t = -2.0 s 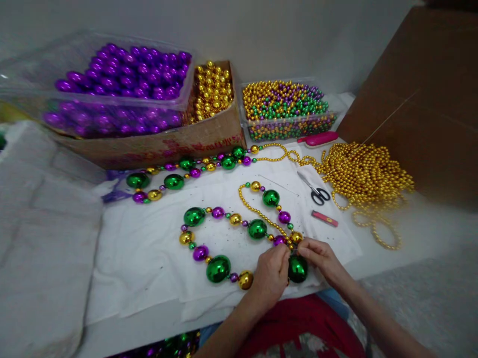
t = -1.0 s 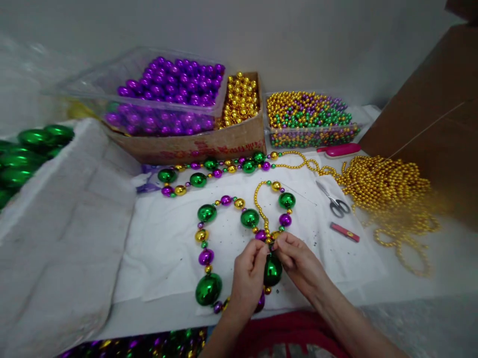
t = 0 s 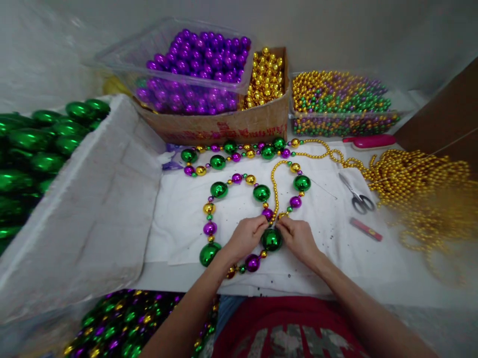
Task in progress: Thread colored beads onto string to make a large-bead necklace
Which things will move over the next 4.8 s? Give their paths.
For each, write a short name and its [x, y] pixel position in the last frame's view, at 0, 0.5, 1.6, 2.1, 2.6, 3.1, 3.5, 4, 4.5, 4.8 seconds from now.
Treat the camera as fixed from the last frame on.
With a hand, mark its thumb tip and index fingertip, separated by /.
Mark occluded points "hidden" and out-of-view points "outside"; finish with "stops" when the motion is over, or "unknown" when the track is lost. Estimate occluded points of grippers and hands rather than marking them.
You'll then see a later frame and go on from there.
green, purple and gold large-bead necklace: [254, 217] [256, 215] [256, 214] [257, 215] [261, 217] [257, 223] [254, 224] [254, 225] [262, 209] [252, 206]
left hand: [268, 226]/[266, 235] [273, 223]/[271, 231] [277, 225]/[283, 227] [278, 224]/[282, 229] [294, 229]/[298, 227] [284, 235]/[287, 238] [261, 260]/[261, 266] [266, 209]/[265, 216] unknown
right hand: [279, 227]/[278, 235] [285, 221]/[285, 229] [297, 230]/[294, 234] [300, 234]/[298, 234] [307, 220]/[303, 225] [303, 226]/[298, 225] [281, 246]/[278, 250] [296, 196]/[293, 200] unknown

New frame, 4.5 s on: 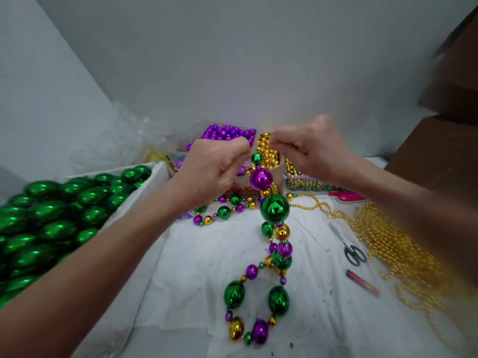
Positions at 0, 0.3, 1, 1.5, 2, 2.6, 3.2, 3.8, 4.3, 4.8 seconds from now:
green, purple and gold large-bead necklace: [266, 249] [260, 247] [268, 245] [267, 255] [246, 166] [244, 222] [262, 263] [264, 261] [267, 263] [269, 264]
left hand: [242, 139]/[234, 147] [258, 183]/[253, 194] [259, 218]/[260, 227] [262, 224]/[261, 232] outside [245, 173]/[262, 161] [246, 237]/[259, 240] [267, 238]/[276, 242] [269, 245]/[273, 252] [278, 234]/[278, 242]
right hand: [272, 124]/[278, 132] [289, 169]/[286, 179] [295, 207]/[290, 214] [298, 216]/[292, 221] outside [272, 169]/[271, 176] [269, 239]/[283, 236] [277, 238]/[280, 236] [280, 247]/[292, 242] [291, 231]/[294, 240]

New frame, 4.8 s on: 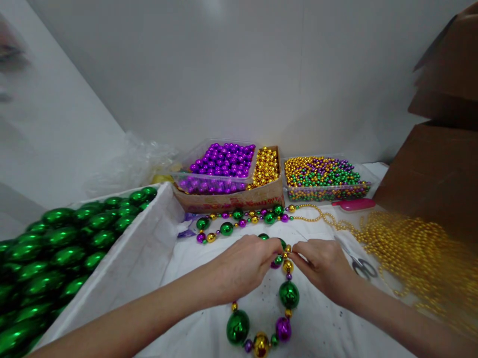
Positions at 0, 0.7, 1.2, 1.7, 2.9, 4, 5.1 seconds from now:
green, purple and gold large-bead necklace: [270, 288] [273, 287] [275, 289] [275, 289] [282, 295] [286, 217] [280, 263]
left hand: [277, 256]/[278, 264] [279, 285]/[292, 278] [282, 277]/[280, 289] [285, 253]/[282, 258] [270, 275]/[291, 268] [253, 75]/[248, 75] [284, 218]/[279, 220]
right hand: [292, 252]/[296, 261] [293, 284]/[291, 281] [293, 283]/[303, 277] [291, 257]/[283, 252] [290, 268]/[296, 270] [271, 35]/[266, 65] [299, 208]/[301, 206]

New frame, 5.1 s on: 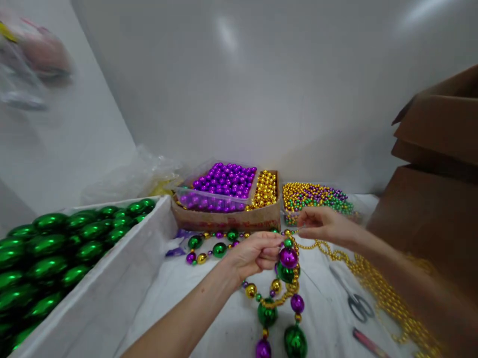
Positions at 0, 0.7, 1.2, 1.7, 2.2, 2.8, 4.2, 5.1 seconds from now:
green, purple and gold large-bead necklace: [279, 290] [287, 296] [288, 298] [280, 307] [275, 311] [278, 313] [283, 311] [281, 315]
left hand: [285, 243]/[281, 245] [307, 326]/[295, 325] [302, 330]/[303, 335] [290, 354]/outside outside outside [298, 343]/outside [287, 335]/[291, 346]
right hand: [299, 234]/[301, 232] [310, 319]/[295, 311] [315, 332]/[302, 321] [305, 351]/outside [288, 342]/outside [302, 328]/[306, 339] [297, 322]/[292, 324] outside/[285, 357]

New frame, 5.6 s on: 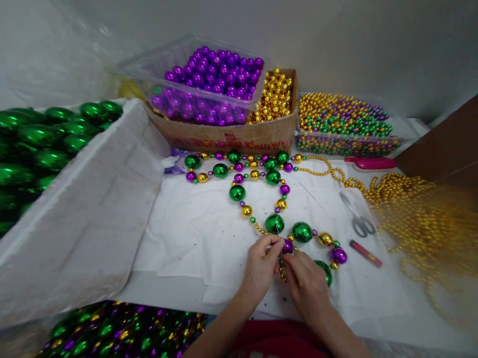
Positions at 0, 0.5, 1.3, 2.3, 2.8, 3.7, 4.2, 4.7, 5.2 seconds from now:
left hand: [285, 242]/[284, 249] [289, 244]/[289, 250] [288, 243]/[284, 235] [290, 243]/[287, 250] [293, 243]/[288, 250] [300, 261]/[299, 253] [299, 255]/[299, 254] [302, 265]/[297, 248] [299, 259]/[295, 245]
right hand: [289, 263]/[280, 262] [286, 264]/[288, 263] [294, 262]/[283, 259] [301, 261]/[299, 269] [304, 270]/[293, 269] [308, 255]/[309, 263] [305, 255]/[305, 264] [305, 260]/[302, 267] [304, 263]/[299, 272]

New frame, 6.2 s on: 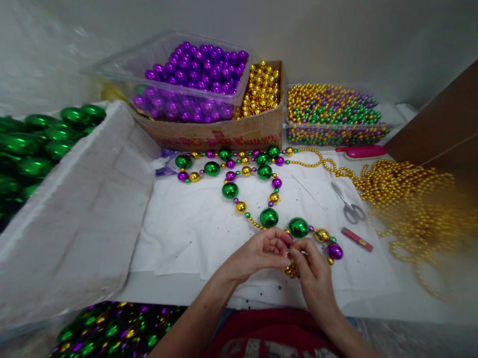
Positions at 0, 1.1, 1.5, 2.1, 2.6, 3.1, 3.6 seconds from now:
left hand: [293, 265]/[292, 245] [294, 256]/[297, 252] [290, 240]/[290, 239] [296, 259]/[292, 244] [290, 256]/[294, 246] [295, 252]/[293, 253] [280, 231]/[278, 243]
right hand: [294, 250]/[291, 257] [295, 245]/[297, 253] [294, 244]/[296, 251] [297, 242]/[298, 249] [294, 245]/[295, 251] [292, 245]/[293, 253] [291, 246]/[291, 255]

